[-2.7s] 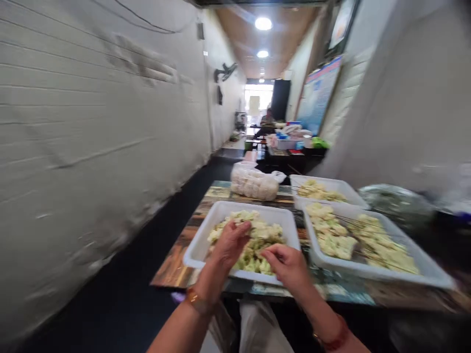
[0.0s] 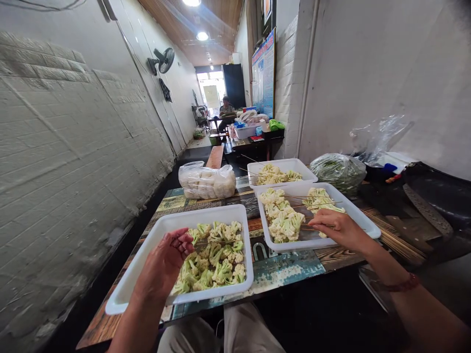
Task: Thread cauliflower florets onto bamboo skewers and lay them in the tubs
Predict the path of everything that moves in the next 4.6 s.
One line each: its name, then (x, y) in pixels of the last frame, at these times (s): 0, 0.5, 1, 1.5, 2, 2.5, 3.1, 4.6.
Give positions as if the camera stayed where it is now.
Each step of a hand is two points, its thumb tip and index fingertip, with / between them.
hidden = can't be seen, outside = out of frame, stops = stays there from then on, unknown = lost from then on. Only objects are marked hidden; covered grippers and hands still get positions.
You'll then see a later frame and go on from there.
bamboo skewer of cauliflower: hidden hidden hidden hidden (176, 256) (168, 255) (159, 253) (161, 263)
left hand: (172, 234)/(186, 231) (172, 234)/(187, 231) (170, 238)/(185, 236) (152, 241)/(168, 239) (145, 252)/(152, 249) (134, 259)/(141, 254) (132, 259)/(149, 253) (155, 259)/(161, 262)
right hand: (314, 225)/(308, 229) (312, 224)/(305, 223) (284, 246)/(271, 240) (270, 248)/(260, 234) (205, 255)/(207, 258) (198, 246)/(201, 250) (195, 257)/(199, 256) (191, 267)/(194, 270)

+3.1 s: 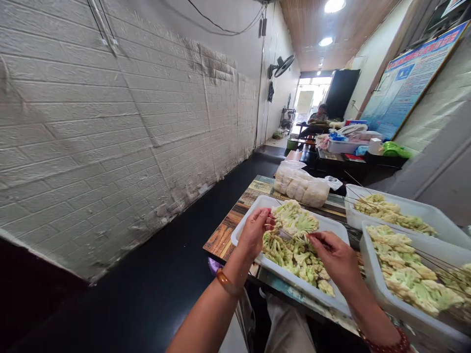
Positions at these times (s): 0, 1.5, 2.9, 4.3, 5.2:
bamboo skewer of cauliflower: (296, 218) (298, 226) (293, 229) (299, 227) (299, 234)
left hand: (269, 210)/(272, 212) (284, 219)/(281, 224) (281, 219)/(276, 226) (282, 218)/(285, 220) (273, 211)/(271, 216)
right hand: (311, 238)/(308, 239) (305, 243)/(299, 247) (300, 245)/(298, 256) (308, 243)/(301, 244) (306, 247)/(302, 253)

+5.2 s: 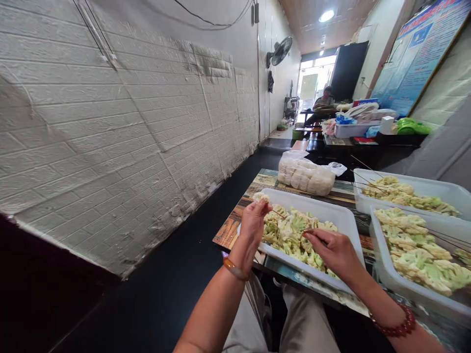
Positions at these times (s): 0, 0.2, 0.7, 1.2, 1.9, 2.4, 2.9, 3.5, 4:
bamboo skewer of cauliflower: (296, 222) (303, 215) (302, 216) (299, 217) (301, 218) (303, 219) (307, 217) (309, 216) (306, 219)
pale cauliflower floret: (260, 198) (257, 198) (268, 207) (281, 217) (275, 206) (273, 205) hidden hidden hidden
left hand: (270, 202)/(270, 207) (264, 199)/(264, 205) (291, 215)/(294, 213) (290, 217)/(285, 221) (276, 205)/(275, 209) (286, 209)/(281, 210) (287, 214)/(283, 207) (312, 218)/(307, 220) (267, 195)/(267, 193)
right hand: (305, 233)/(302, 240) (311, 228)/(308, 237) (307, 229)/(307, 241) (302, 231)/(297, 238) (307, 231)/(303, 239) (307, 231)/(304, 239) (316, 223)/(309, 231) (314, 224)/(308, 233) (313, 225)/(305, 228)

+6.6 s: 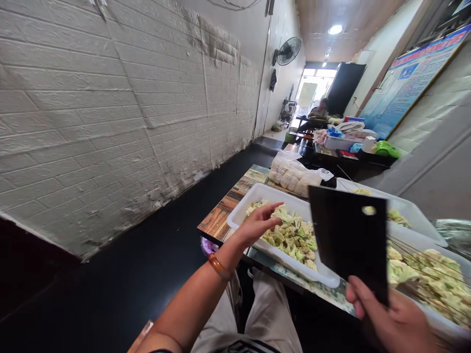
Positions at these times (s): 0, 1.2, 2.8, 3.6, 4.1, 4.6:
bamboo skewer of cauliflower: (283, 215) (278, 216) (303, 223) (299, 225) (300, 215) (300, 215)
cleaver with wooden handle: (353, 245) (314, 236) (319, 194) (307, 193) (321, 188) (329, 193)
left hand: (285, 221)/(287, 204) (282, 218)/(284, 208) (299, 229)/(302, 210) (305, 236)/(301, 211) (287, 217)/(285, 210) (285, 213)/(283, 211)
right hand: (346, 280)/(351, 308) (325, 272)/(333, 292) (322, 232)/(324, 219) (308, 228)/(309, 213) (315, 219)/(318, 214) (316, 211)/(316, 214)

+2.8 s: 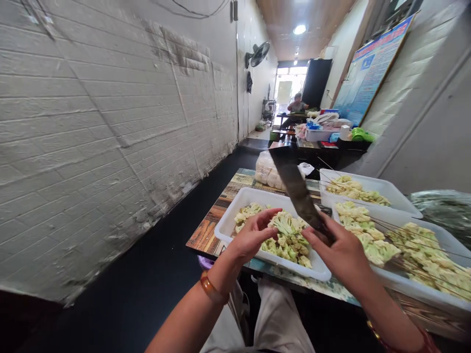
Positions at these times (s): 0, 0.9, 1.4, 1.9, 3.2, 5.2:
bamboo skewer of cauliflower: (287, 225) (283, 228) (284, 216) (284, 216) (289, 217) (263, 213)
cleaver with wooden handle: (298, 193) (287, 194) (300, 186) (309, 189) (317, 199) hidden
left hand: (283, 233)/(284, 212) (290, 239)/(284, 213) (271, 221)/(269, 214) (272, 217)/(270, 214) (281, 215)/(276, 214) (267, 217)/(267, 203)
right hand: (305, 231)/(308, 216) (292, 230)/(292, 214) (299, 219)/(301, 213) (300, 209)/(301, 212) (307, 218)/(310, 223) unknown

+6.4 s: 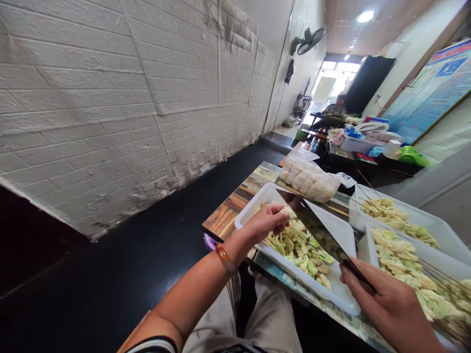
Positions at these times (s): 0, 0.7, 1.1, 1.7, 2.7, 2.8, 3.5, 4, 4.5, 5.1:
bamboo skewer of cauliflower: (289, 214) (294, 216) (301, 222) hidden hidden hidden hidden hidden hidden hidden
cleaver with wooden handle: (324, 235) (317, 223) (313, 193) (383, 233) (390, 235) (390, 235) (389, 232) (393, 235) (388, 235) (388, 236)
pale cauliflower floret: hidden hidden hidden hidden hidden hidden hidden hidden (313, 228) (323, 231)
left hand: (292, 217)/(290, 220) (295, 220)/(297, 215) (298, 226)/(301, 211) (297, 226)/(298, 221) (305, 221)/(303, 218) (307, 235)/(304, 232) (303, 246)/(308, 244) (302, 254)/(298, 248) (317, 229)/(310, 225) (320, 235)/(323, 233)
right hand: (345, 276)/(333, 252) (338, 265)/(329, 251) (323, 230)/(323, 218) (375, 242)/(370, 252) (380, 252)/(372, 262) (379, 253)/(371, 262) (377, 254)/(369, 263) (377, 254)/(371, 265) (374, 254)/(375, 269) (376, 253)/(370, 266)

